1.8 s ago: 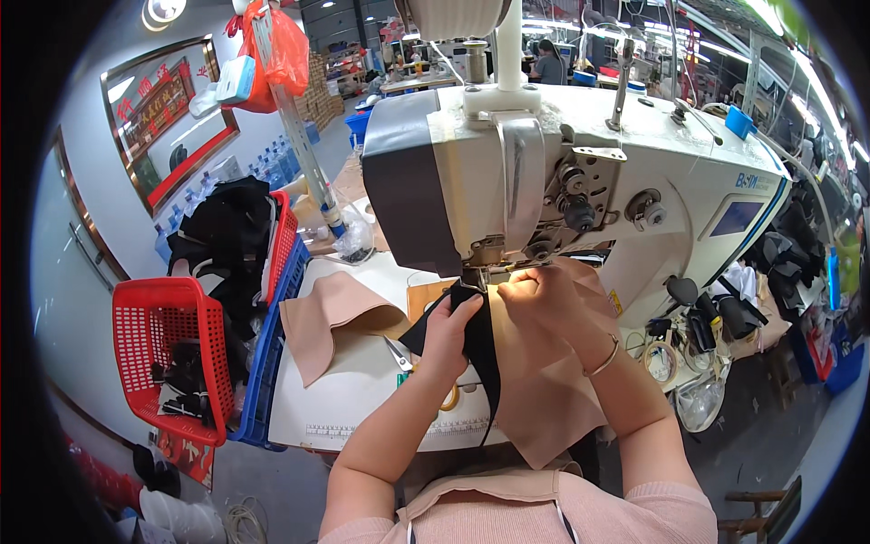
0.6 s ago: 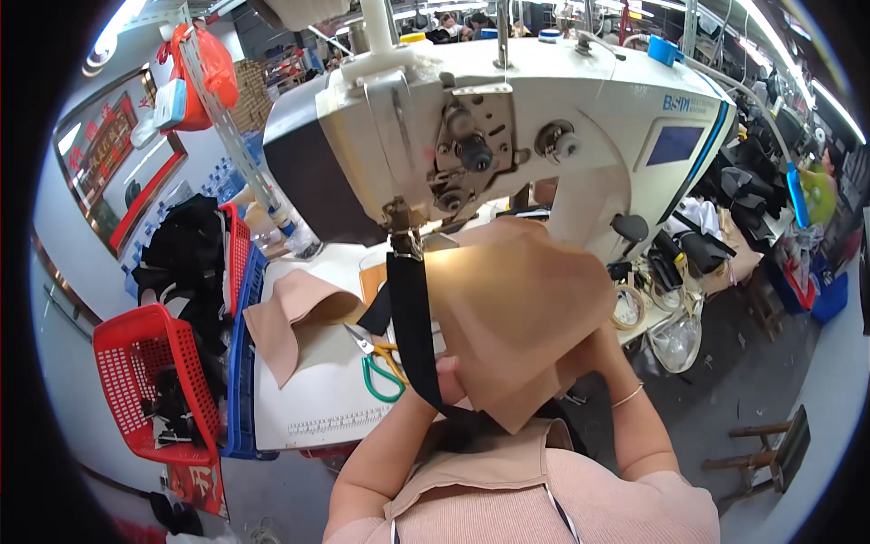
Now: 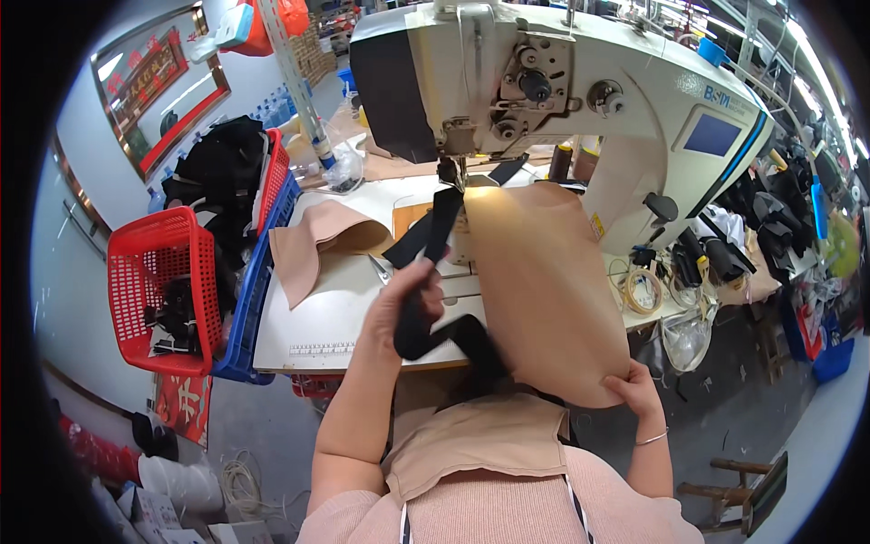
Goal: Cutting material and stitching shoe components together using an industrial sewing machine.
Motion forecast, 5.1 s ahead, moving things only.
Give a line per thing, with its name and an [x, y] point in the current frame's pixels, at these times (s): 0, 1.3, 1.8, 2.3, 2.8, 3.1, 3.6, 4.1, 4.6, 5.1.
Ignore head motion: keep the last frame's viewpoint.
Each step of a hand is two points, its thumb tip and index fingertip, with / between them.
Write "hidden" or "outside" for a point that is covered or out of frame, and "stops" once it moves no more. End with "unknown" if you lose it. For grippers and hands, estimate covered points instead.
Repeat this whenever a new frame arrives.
beige fabric panel: [544, 290] [546, 290] [555, 284] [568, 283] [564, 273] [558, 262] [552, 258] [546, 260] [544, 251] [549, 251]
black fabric strip: [419, 299] [461, 284] [457, 275] [462, 269] [460, 259] [465, 267] [461, 266] [460, 274] [460, 260] [428, 278]
left hand: [437, 266]/[453, 258] [477, 305]/[479, 301] [471, 303]/[478, 292] [482, 295]/[485, 290] [475, 262]/[478, 259] [472, 235]/[473, 233] [466, 225]/[469, 228] [464, 227]/[469, 230] [470, 232]/[472, 228] [453, 246]/[463, 248]
right hand: [606, 381]/[604, 364] [613, 358]/[595, 351] [633, 316]/[615, 306] [658, 286]/[643, 267] [646, 260]/[630, 241] [634, 234]/[616, 217] [618, 235]/[600, 211] [613, 253]/[609, 218] [608, 233]/[603, 206] [621, 264]/[615, 257]

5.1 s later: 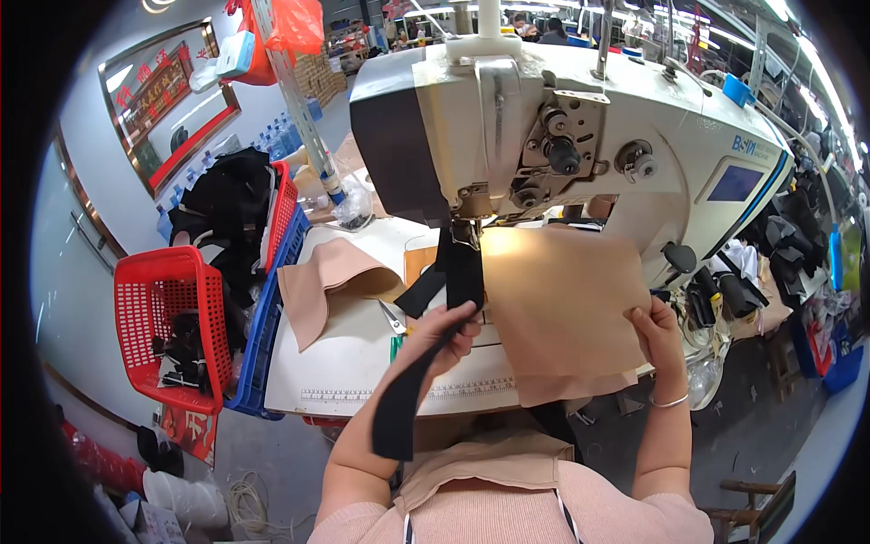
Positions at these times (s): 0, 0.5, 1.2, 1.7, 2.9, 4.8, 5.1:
beige fabric panel: [564, 299] [564, 292] [564, 293] [567, 292] [559, 277] [554, 242] [552, 244]
black fabric strip: [442, 333] [472, 316] [469, 305] [471, 309] [468, 310] [471, 283] [471, 279]
left hand: [467, 301]/[477, 302] [481, 283]/[485, 285] [486, 310]/[486, 314] [487, 310]/[488, 310] [482, 345]/[488, 339] [478, 267]/[480, 269] [478, 260]/[479, 265]
right hand: [635, 312]/[630, 304] [635, 290]/[627, 281] [626, 309]/[626, 284] [627, 307]/[627, 279] [622, 301]/[624, 264] [606, 226]/[599, 212] [600, 249]/[595, 243]

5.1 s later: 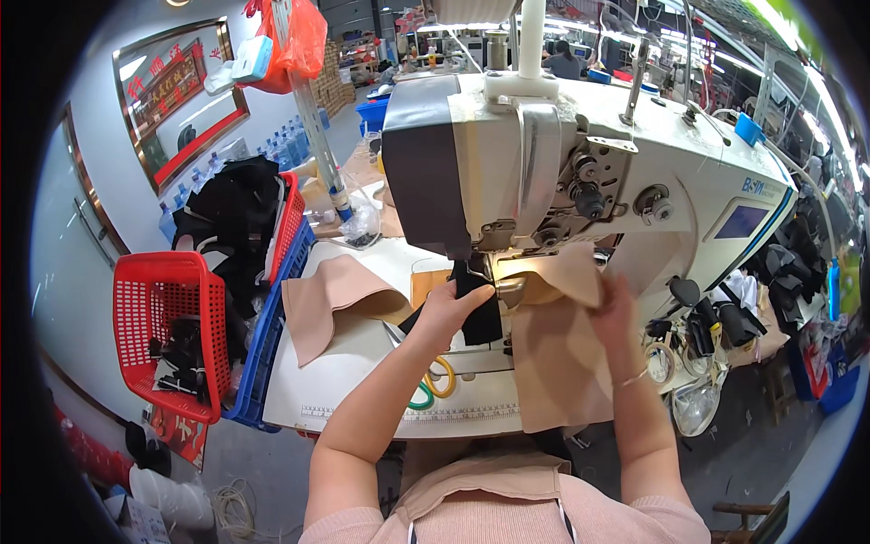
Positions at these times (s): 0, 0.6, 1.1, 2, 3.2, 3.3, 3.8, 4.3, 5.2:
beige fabric panel: [557, 272] [551, 275] [446, 258] [427, 309] [422, 322] [422, 322] [422, 322] [379, 198] [379, 262]
black fabric strip: [478, 305] [476, 301] [397, 270] [360, 336] [359, 326] [359, 326] [359, 326] [346, 161] [414, 288]
black fabric strip: [413, 320] [413, 320] [413, 320] [413, 320] [413, 320] [413, 320] [413, 320] [413, 320] [481, 370]
green and yellow scissors: [427, 378] [437, 370] [425, 393] [345, 391] [523, 419] [591, 403] [669, 357] [657, 352] [676, 357]
small black fabric piece: hidden hidden hidden hidden [292, 438] [285, 418] [296, 387] stops
left hand: [488, 288]/[488, 292] [482, 288]/[483, 280] [402, 270]/[402, 264] [351, 386]/[358, 382] [295, 434]/[293, 421] [289, 416]/[280, 403] [336, 328]/[314, 309] [335, 140]/[343, 138] [479, 401]/[474, 372]
right hand: [606, 279]/[600, 273] [413, 396]/[409, 381] [455, 398]/[444, 378] [390, 397]/[391, 392] [539, 440]/[518, 408] [592, 422]/[582, 388] [681, 371]/[677, 346] [654, 367]/[659, 350] [476, 380]/[481, 358]

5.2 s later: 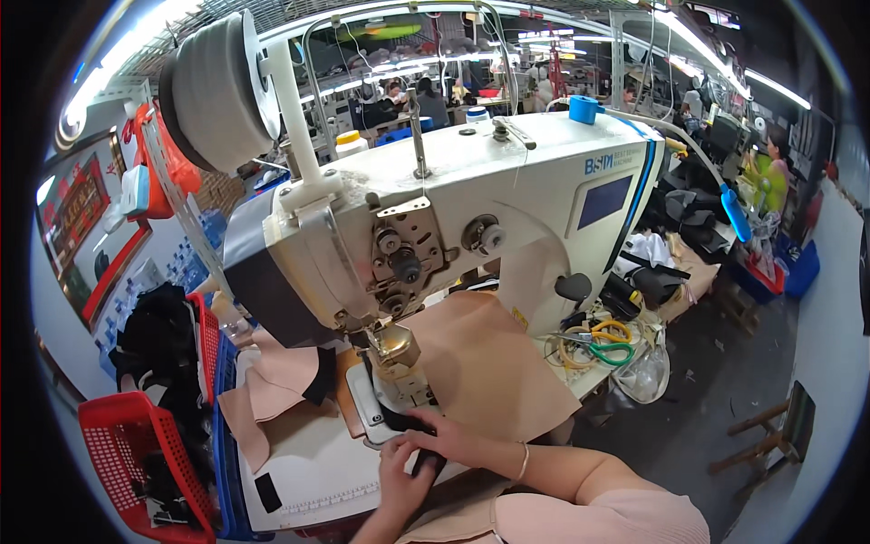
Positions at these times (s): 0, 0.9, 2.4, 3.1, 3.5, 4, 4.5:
beige fabric panel: [489, 367] [485, 374] [470, 391] [470, 391] [469, 391] [479, 384] [492, 390]
black fabric strip: [408, 428] [338, 484] [405, 422] [409, 416] [411, 416] [399, 404] [385, 431]
left hand: [424, 454]/[409, 431] [309, 453]/[292, 427] [379, 360]/[378, 353] [376, 349]/[374, 346] [375, 348]/[373, 345] [399, 410]/[412, 405] [379, 426]/[397, 400]
right hand: [411, 438]/[411, 416] [461, 343]/[454, 332] [403, 348]/[417, 351] [400, 337]/[421, 333] [400, 338]/[424, 332] [510, 371]/[523, 335] [558, 431]/[552, 403]

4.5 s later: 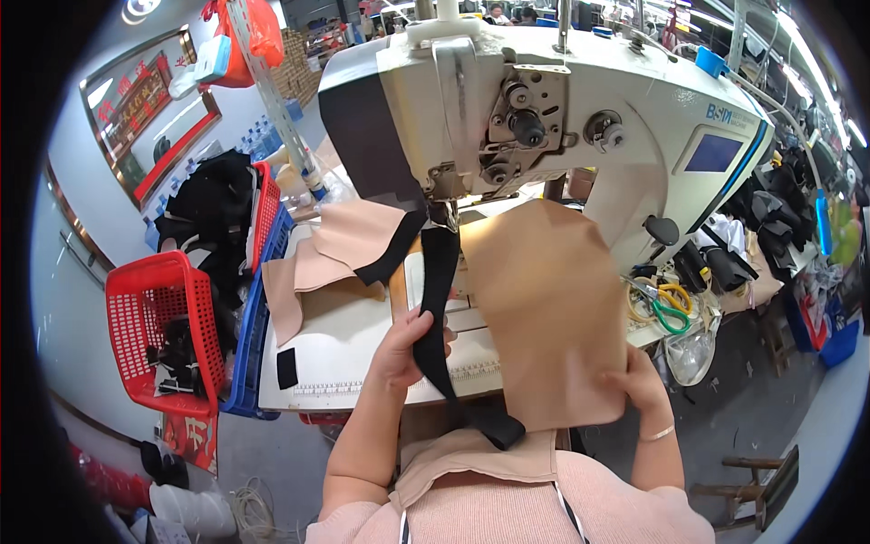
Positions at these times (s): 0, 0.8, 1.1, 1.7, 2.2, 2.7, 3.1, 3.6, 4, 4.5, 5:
beige fabric panel: [546, 316] [547, 324] [543, 321] [564, 308] [554, 291] [547, 282] [550, 310] [552, 301] [549, 284] [547, 285] [545, 274]
black fabric strip: [434, 324] [462, 319] [460, 321] [459, 316] [457, 294] [464, 295] [439, 314] [456, 307] [459, 303] [457, 323] [460, 311]
left hand: [432, 314]/[456, 293] [479, 329]/[480, 326] [476, 333]/[478, 324] [477, 332]/[482, 327] [469, 286]/[474, 282] [466, 267]/[469, 265] [447, 285]/[463, 288] [464, 290]/[468, 287] [459, 259]/[465, 259] [462, 290]/[469, 292] [461, 266]/[464, 266]
right hand: [599, 377]/[601, 347] [602, 404]/[598, 382] [606, 391]/[595, 374] [656, 315]/[652, 305] [638, 272]/[634, 265] [613, 264]/[605, 257] [616, 325]/[612, 315] [623, 316]/[616, 300] [617, 275]/[609, 263] [610, 292]/[604, 272] [605, 263]/[599, 248]

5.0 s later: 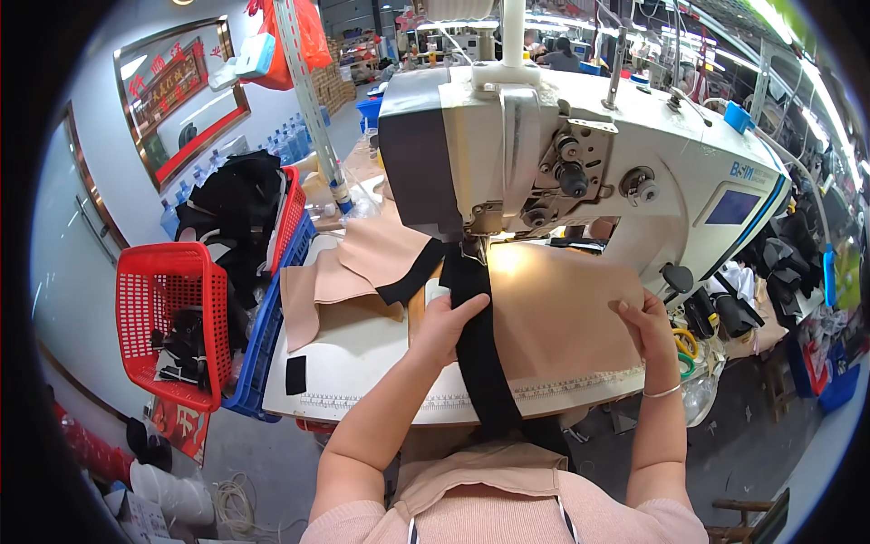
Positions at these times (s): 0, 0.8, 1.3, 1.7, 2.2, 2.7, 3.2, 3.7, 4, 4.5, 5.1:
beige fabric panel: [563, 311] [558, 306] [563, 303] [560, 292] [560, 291] [560, 279] [555, 262] [551, 255] [539, 269] [540, 272] [529, 271]
black fabric strip: [478, 340] [471, 336] [476, 335] [475, 318] [472, 325] [475, 322] [472, 303] [471, 292] [470, 294] [468, 293] [426, 269]
green and yellow scissors: [684, 350] [684, 350] [684, 350] [684, 350] [684, 350] [684, 350] [684, 350] [684, 350] [684, 350] [663, 342] [476, 378]
left hand: [485, 297]/[487, 296] [483, 357]/[488, 351] [487, 355]/[491, 350] [483, 336]/[488, 332] [486, 340]/[489, 338] [488, 325]/[491, 319] [482, 287]/[482, 288] [479, 271]/[478, 266] [473, 283]/[475, 273] [466, 288]/[470, 278] [421, 275]/[422, 274]
right hand: [621, 305]/[616, 290] [620, 324]/[624, 289] [626, 317]/[627, 283] [624, 289]/[623, 266] [627, 287]/[625, 267] [627, 267]/[623, 253] [614, 244]/[610, 233] [604, 243]/[604, 237] [633, 330]/[632, 326] [679, 356]/[682, 330] [523, 386]/[505, 363]

